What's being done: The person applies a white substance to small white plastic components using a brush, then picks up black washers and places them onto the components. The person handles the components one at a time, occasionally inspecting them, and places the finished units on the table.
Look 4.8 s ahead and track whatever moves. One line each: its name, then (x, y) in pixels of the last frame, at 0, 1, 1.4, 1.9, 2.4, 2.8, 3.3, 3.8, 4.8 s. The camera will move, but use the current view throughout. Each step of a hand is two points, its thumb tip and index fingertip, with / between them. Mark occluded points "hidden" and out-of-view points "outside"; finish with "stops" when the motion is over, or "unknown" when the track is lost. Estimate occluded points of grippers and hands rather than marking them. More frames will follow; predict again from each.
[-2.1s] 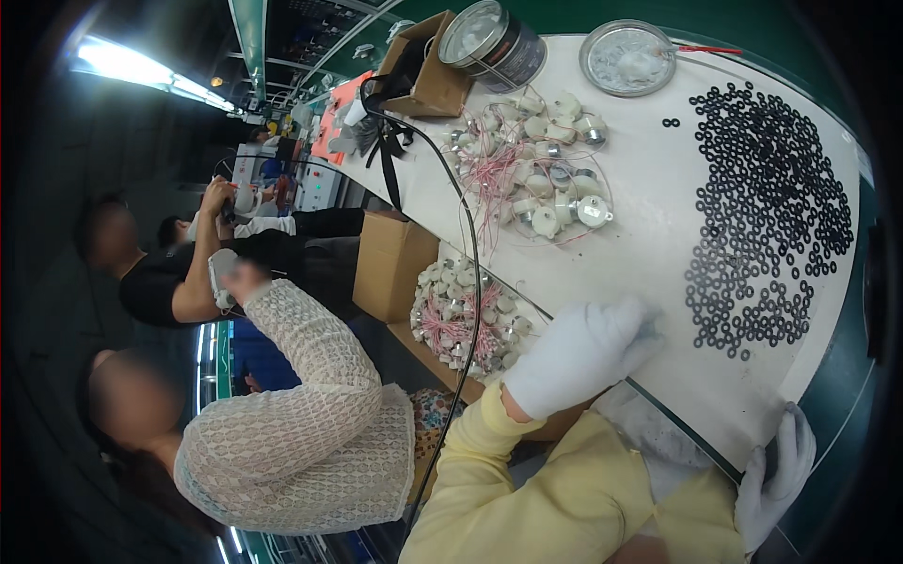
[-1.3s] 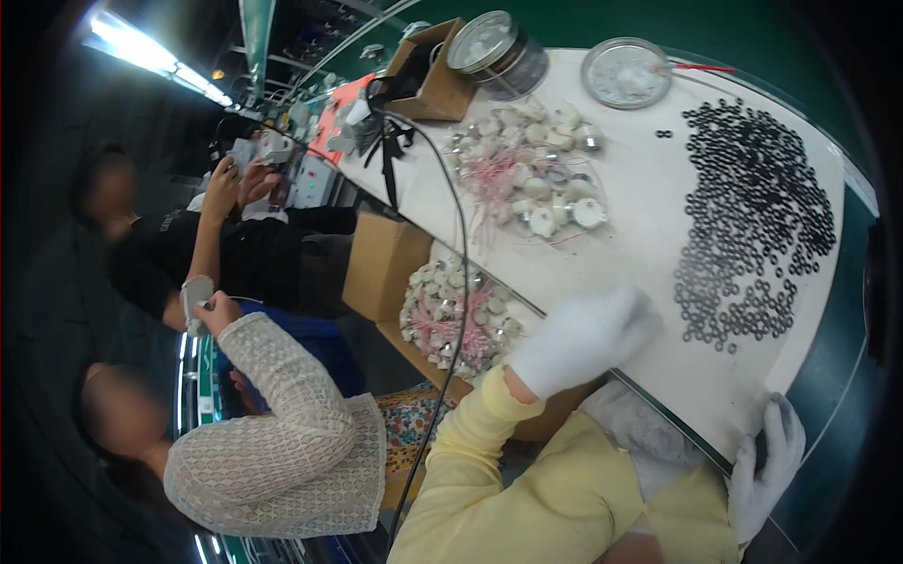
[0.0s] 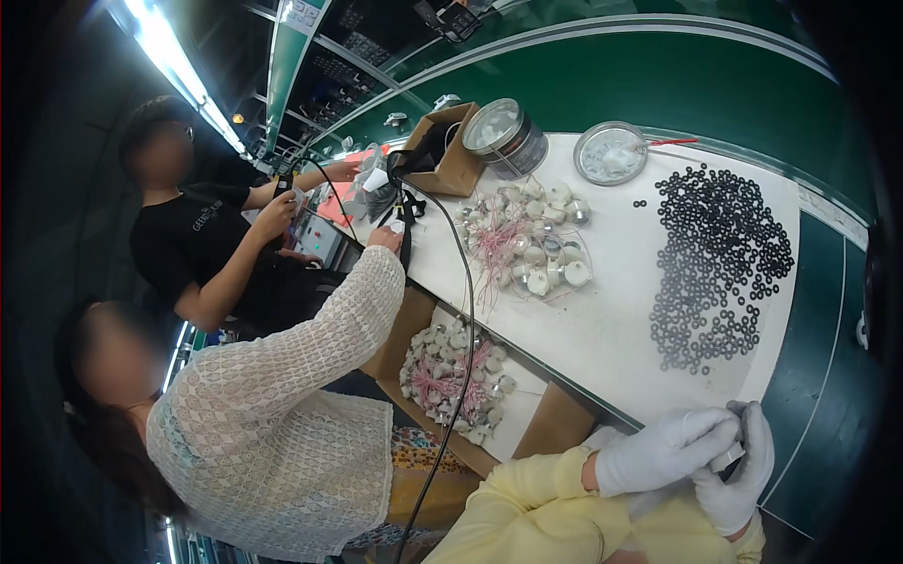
white geared motor with pink wires: (725, 457) (741, 485) (736, 488) (739, 483) (749, 482) (766, 481) (770, 481) (800, 440) hidden
white geared motor with pink wires: (576, 272) (576, 272) (576, 272) (569, 254) (571, 261) (580, 285) (617, 330) (581, 354) (560, 331)
left hand: (721, 437)/(733, 435) (618, 396)/(623, 390) (582, 271)/(578, 263) (583, 262)/(577, 253) (591, 282)/(582, 272) (612, 307)/(598, 291) (629, 327)/(616, 298) (591, 345)/(576, 319) (536, 327)/(549, 310)
right hand: (680, 478)/(750, 405) (695, 512)/(763, 446) (729, 491)/(764, 451) (725, 489)/(762, 447) (722, 504)/(777, 437) (746, 500)/(794, 436) (745, 516)/(801, 439) (792, 440)/(818, 410) unknown

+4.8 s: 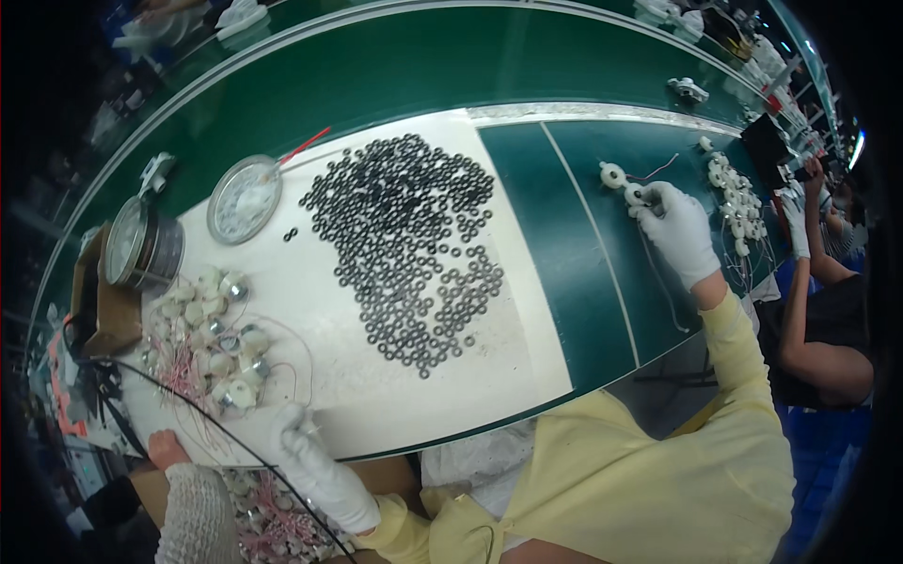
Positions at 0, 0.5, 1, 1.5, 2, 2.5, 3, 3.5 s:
white geared motor with pink wires: (302, 423) (377, 390) (403, 347) (435, 326) (416, 376) (416, 396) (406, 399) (403, 459)
left hand: (278, 436)/(278, 405) (371, 397)/(363, 376) (386, 373)/(376, 352) (385, 382)/(372, 358) (407, 412)/(393, 373) (426, 415)/(406, 390) (409, 406)/(386, 389) (345, 454)/(381, 420)
right hand: (643, 211)/(646, 196) (653, 310)/(657, 262) (541, 425)/(522, 393) (540, 422)/(529, 406) (552, 426)/(533, 406) (552, 424)/(537, 402) (555, 421)/(537, 398) (477, 470)/(438, 413)

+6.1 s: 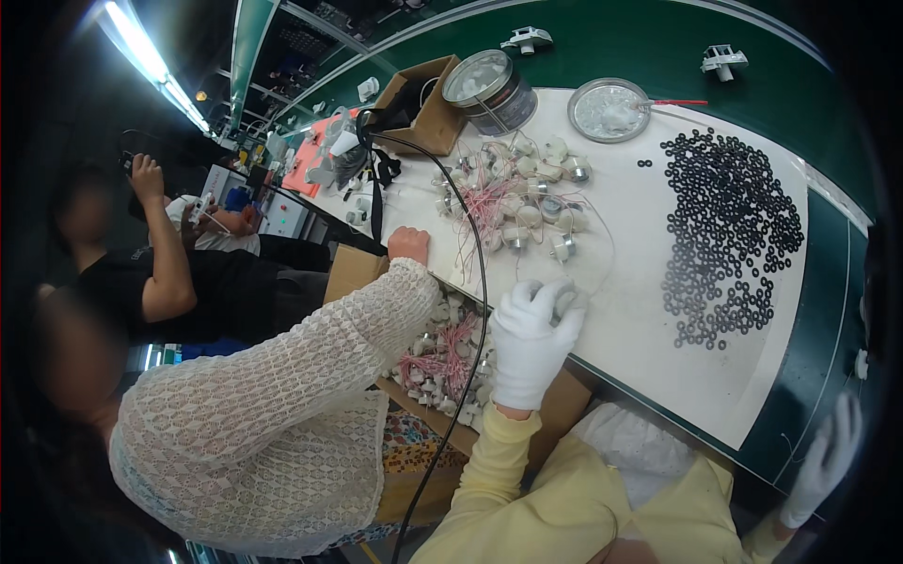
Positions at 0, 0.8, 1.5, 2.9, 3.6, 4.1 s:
white geared motor with pink wires: (564, 300) (531, 341) (546, 345) (556, 343) (558, 343) (575, 338)
left hand: (578, 306)/(566, 289) (553, 311)/(534, 307) (573, 322)/(563, 313) (577, 318)/(576, 310) (579, 318)/(578, 317) (566, 332)/(576, 307)

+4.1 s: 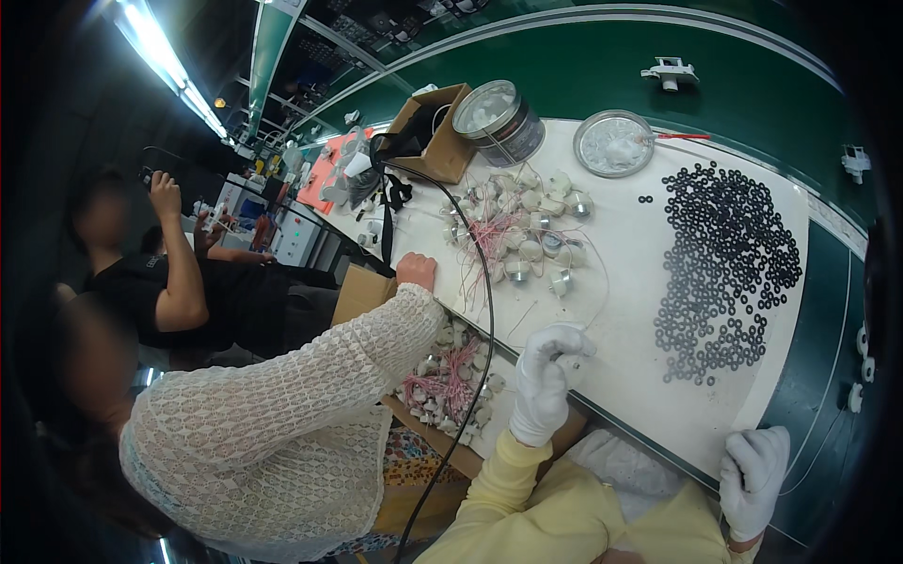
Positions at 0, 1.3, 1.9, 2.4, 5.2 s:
white geared motor with pink wires: (567, 369) (577, 364) (579, 363) (572, 361) (509, 423)
left hand: (558, 364)/(570, 340) (556, 355)/(575, 342) (558, 354)/(577, 342) (595, 358)/(576, 334) (485, 410)/(492, 371)
right hand: (727, 465)/(733, 444) (728, 464)/(733, 442) (727, 464)/(733, 442) (726, 465)/(734, 441) (589, 412)/(589, 372)

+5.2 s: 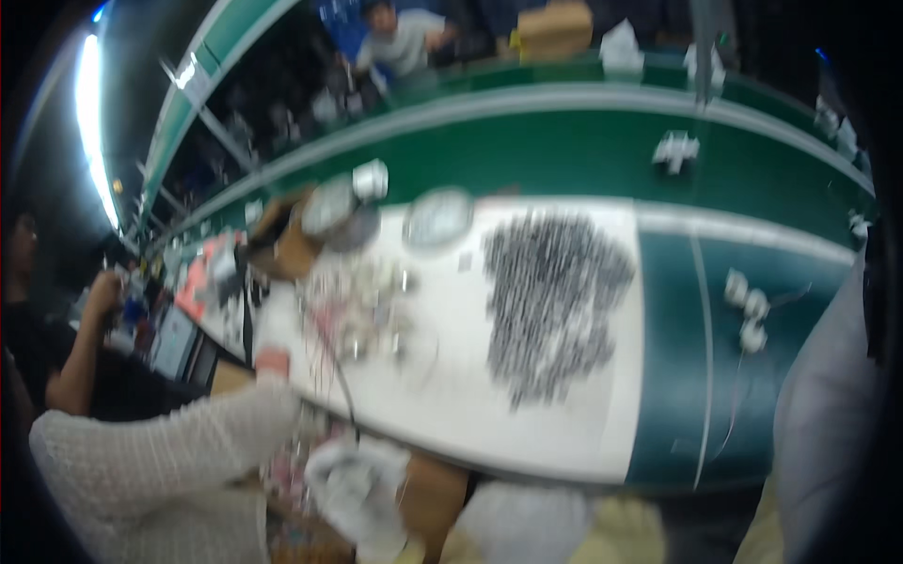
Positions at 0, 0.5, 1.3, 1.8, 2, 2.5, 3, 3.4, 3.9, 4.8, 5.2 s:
white geared motor with pink wires: (360, 486) (497, 444) (662, 399) (674, 379) (671, 400) (657, 395) (687, 377) (672, 357) (646, 350) (630, 348) (640, 371)
left hand: (328, 474)/(329, 438) (490, 452)/(486, 373) (367, 437)/(288, 273) (310, 328)/(248, 205) (332, 234)/(296, 166) (422, 279)/(409, 283) (439, 302)/(428, 288) (429, 290)/(415, 281) (417, 320)/(410, 297) (405, 317)/(403, 292) (406, 328)/(407, 296)
right hand: (457, 474)/(438, 432) (616, 494)/(642, 310) (645, 491)/(610, 384) (684, 301)/(623, 328) (692, 343)/(630, 346) (646, 434)/(638, 391) (675, 408)/(679, 350) (670, 367)/(666, 340) (638, 361)/(643, 334) (647, 361)/(624, 337) (667, 377)/(648, 366)

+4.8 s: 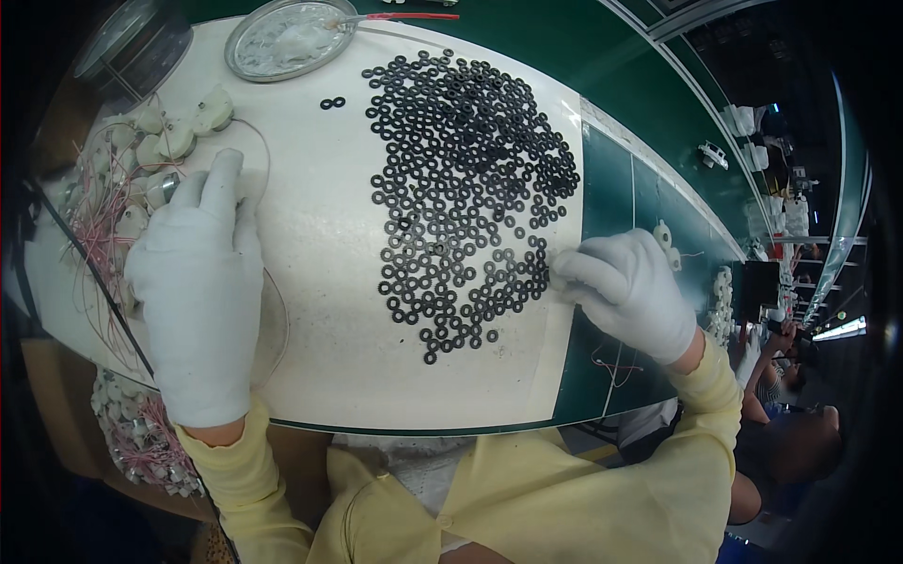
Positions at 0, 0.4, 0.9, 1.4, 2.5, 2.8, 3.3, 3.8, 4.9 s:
white geared motor with pink wires: (563, 275) (569, 303) (584, 311) hidden hidden hidden hidden hidden hidden
white geared motor with pink wires: hidden hidden (237, 192) (315, 282) (327, 286) (306, 294) (261, 311) (199, 337) (697, 260)
round metal tin of white grease: (134, 49) (134, 49) (134, 49) (134, 49) (154, 59) (154, 7) (143, 38) (105, 53) (105, 53)
left hand: (236, 201)/(234, 156) (240, 221)/(242, 165) (231, 200)/(224, 131) (314, 268)/(306, 204) (336, 279)/(316, 223) (327, 272)/(307, 217) (338, 279)/(308, 220) (303, 463)/(238, 425) (126, 109)/(117, 110)
right hand: (575, 291)/(566, 266) (597, 318)/(580, 301) (600, 298)/(601, 278) (626, 296)/(630, 276) (180, 68)/(187, 34) (171, 13)/outside (165, 34)/(166, 6) (148, 400)/(110, 327) (727, 196)/(647, 229)

